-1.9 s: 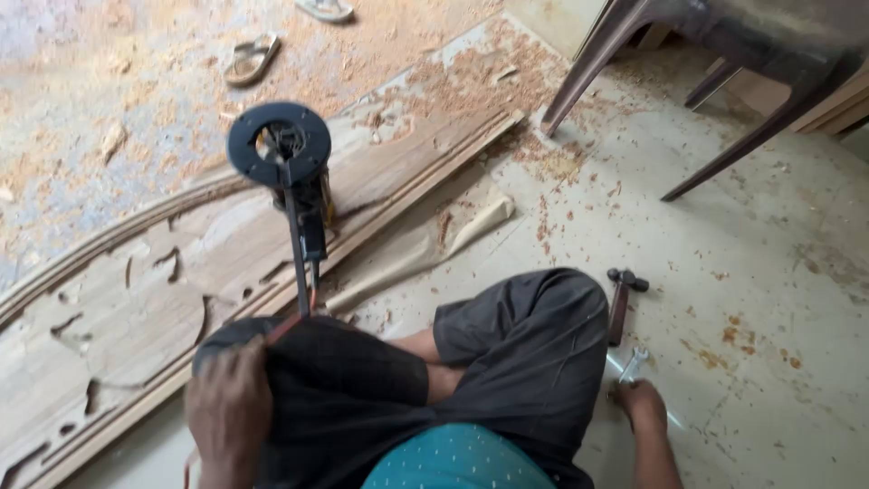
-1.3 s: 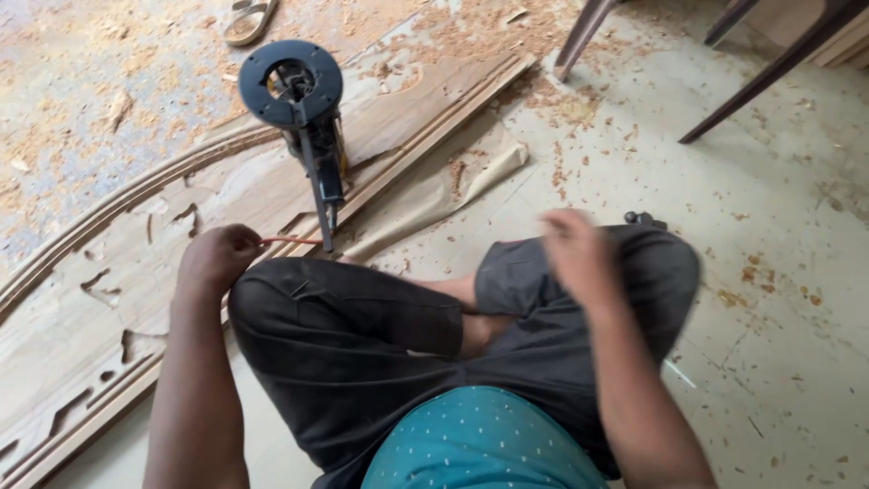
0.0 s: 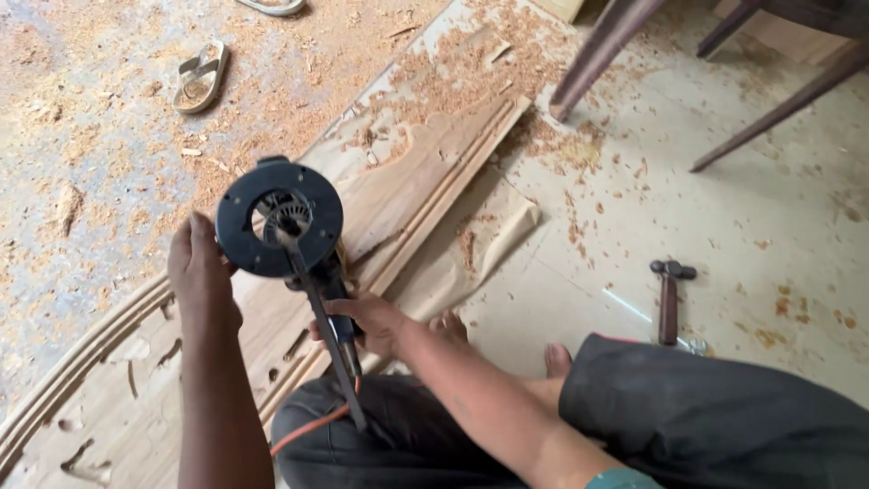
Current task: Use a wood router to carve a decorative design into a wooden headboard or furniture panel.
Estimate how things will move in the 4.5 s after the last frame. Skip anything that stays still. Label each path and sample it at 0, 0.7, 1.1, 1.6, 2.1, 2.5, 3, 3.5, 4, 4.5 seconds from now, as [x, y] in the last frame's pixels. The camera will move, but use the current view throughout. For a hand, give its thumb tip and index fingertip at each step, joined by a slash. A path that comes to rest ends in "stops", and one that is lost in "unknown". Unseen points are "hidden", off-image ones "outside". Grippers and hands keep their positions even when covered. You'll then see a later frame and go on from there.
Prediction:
yellow and black wood router: [292, 238] [495, 272] outside outside outside outside [867, 293] outside outside [796, 213]
orange power cord: [312, 425] outside outside outside outside outside outside outside outside [664, 432]
brown paper sheet: [464, 251] [464, 251] [464, 251] [464, 251] [464, 251] [464, 251] [464, 251] [464, 251] [403, 227] [456, 249]
left hand: [195, 218]/[216, 219] [410, 168]/[439, 186] [592, 467]/[601, 380] outside outside outside outside outside [420, 290]/[383, 265] [480, 316]/[458, 292]
right hand: [321, 307]/[315, 315] [469, 351]/[430, 340] [741, 378]/[749, 380] outside outside [822, 395]/[843, 405] [793, 349]/[810, 352] [826, 327]/[850, 325] [823, 288]/[852, 274] [708, 261]/[736, 251]

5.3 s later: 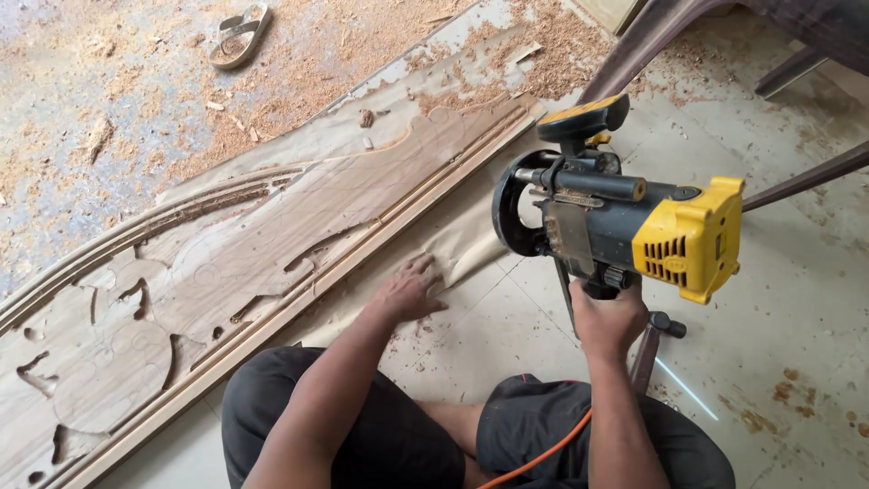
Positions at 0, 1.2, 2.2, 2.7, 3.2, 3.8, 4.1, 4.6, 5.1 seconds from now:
yellow and black wood router: [618, 221] [609, 275] [764, 332] [608, 137] [503, 49] [476, 47] stops
orange power cord: [546, 454] outside outside [442, 260] [437, 189] [437, 174] [439, 196] [454, 176] [454, 176]
brown paper sheet: [441, 251] [451, 197] stops
left hand: [448, 311]/[442, 277] [368, 486]/[368, 428] [217, 466]/[211, 442] [352, 252]/[359, 249] [426, 91]/[417, 58] [430, 86]/[420, 66] [427, 89]/[420, 74] stops
right hand: [581, 277]/[607, 270] [537, 320]/[572, 299] [618, 382]/[687, 365] [549, 200]/[561, 193] [514, 102]/[530, 80] [504, 73]/[510, 57] [507, 79]/[517, 73] [500, 80]/[515, 69] [476, 107]/[487, 104]

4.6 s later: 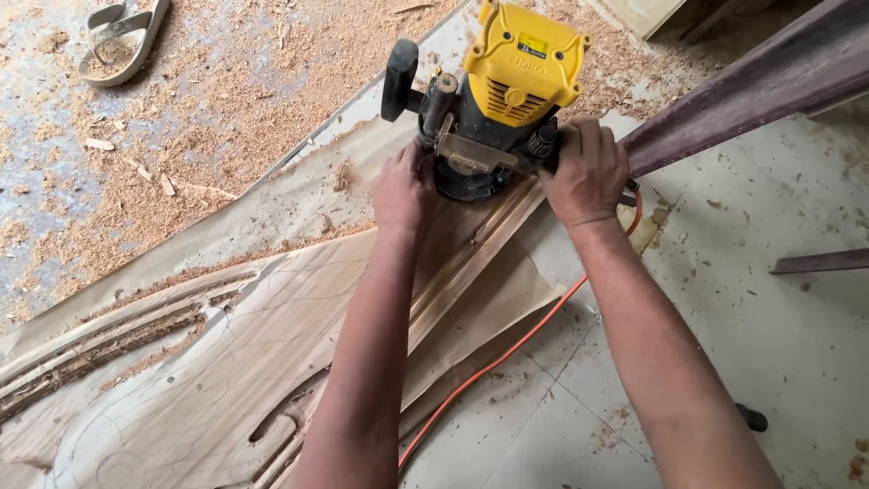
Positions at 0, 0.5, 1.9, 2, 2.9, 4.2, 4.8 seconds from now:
yellow and black wood router: [494, 109] [496, 106] [506, 113] [506, 113] [510, 114] [516, 101] [517, 110]
right hand: [538, 146]/[563, 136] [501, 178]/[516, 173] [509, 186]/[519, 178] [509, 186]/[519, 179] [513, 188]/[521, 182] [514, 178]/[523, 174] [516, 185]/[524, 180]

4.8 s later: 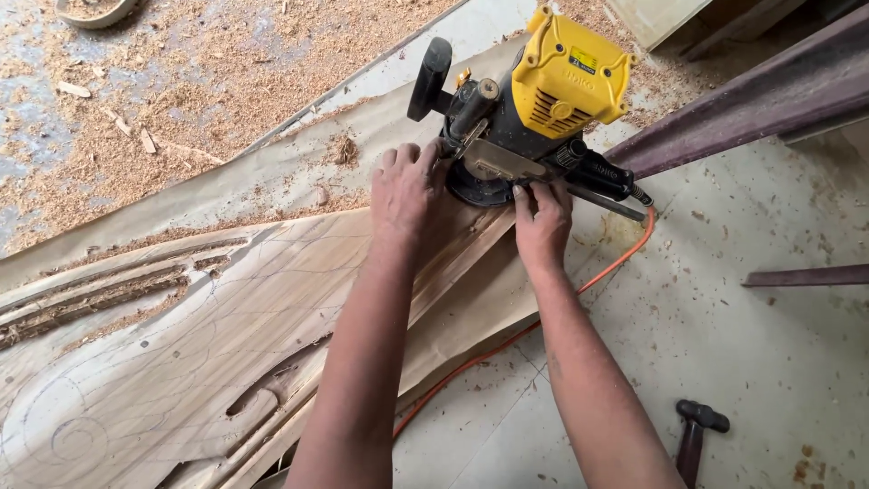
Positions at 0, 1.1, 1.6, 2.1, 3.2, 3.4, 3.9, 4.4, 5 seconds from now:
yellow and black wood router: [530, 114] [535, 121] [537, 122] [539, 124] [542, 132] [544, 132] [546, 135] stops
left hand: [444, 167]/[440, 141] [452, 165]/[444, 149] [456, 166]/[441, 149] [454, 171]/[443, 150] [456, 176]/[445, 153] stops
right hand: [518, 190]/[526, 185] [521, 196]/[528, 189] [522, 199]/[530, 192] [522, 200]/[531, 194] [521, 207]/[529, 202] [521, 208]/[527, 205] [519, 210]/[525, 207] [518, 212]/[524, 208] [517, 215]/[521, 213]

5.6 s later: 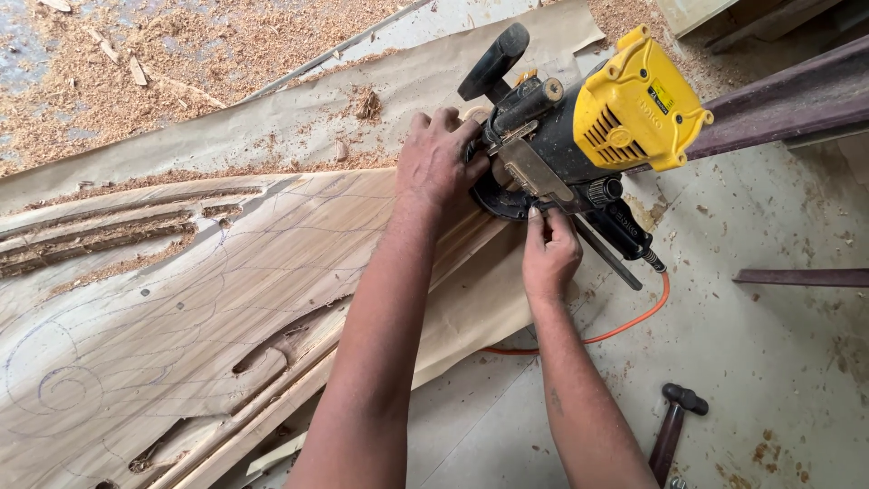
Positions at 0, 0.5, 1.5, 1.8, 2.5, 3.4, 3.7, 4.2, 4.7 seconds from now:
right hand: [533, 211]/[536, 213] [531, 213]/[533, 215] [524, 218]/[526, 221] [523, 219]/[526, 216] [519, 223]/[520, 221] [512, 231]/[515, 227] [508, 231]/[512, 227] [508, 232]/[512, 231] [520, 218]/[525, 213]

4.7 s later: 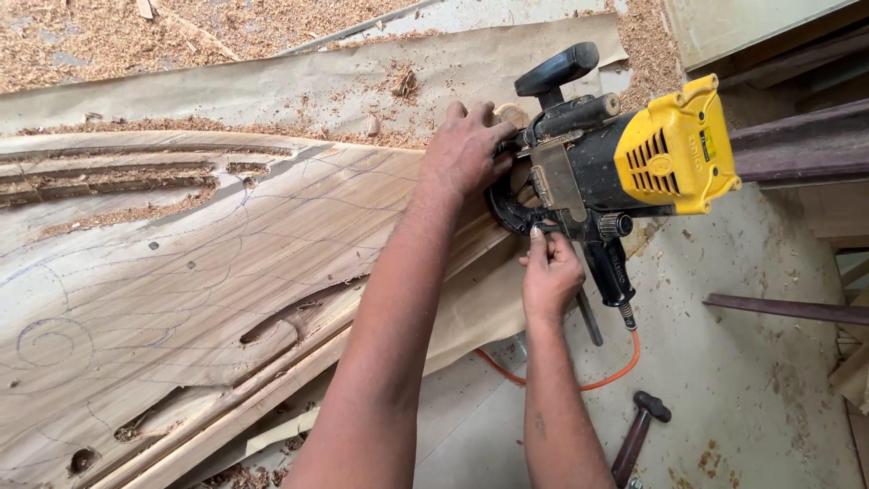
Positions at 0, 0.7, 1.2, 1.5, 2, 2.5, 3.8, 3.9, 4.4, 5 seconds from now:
yellow and black wood router: [616, 160] [610, 155] [603, 154] [608, 134] [609, 143] [596, 128] [583, 120] [584, 120] [579, 116] [581, 112]
orange power cord: [509, 376] [509, 376] [521, 362] [520, 358] [522, 353] [503, 343] [575, 301] stops
left hand: [507, 165]/[514, 130] [516, 157]/[513, 129] [515, 162]/[511, 136] [523, 143]/[516, 116] [520, 132]/[525, 101] [496, 137]/[490, 111] [491, 142]/[483, 124] [493, 142]/[484, 124] [490, 138]/[482, 120] [491, 137]/[481, 117]
right hand: [535, 230]/[539, 227] [567, 226]/[571, 227] [613, 233]/[636, 215] [615, 211]/[631, 204] [606, 199]/[621, 195] [601, 182]/[619, 172] [547, 178]/[550, 181] stops

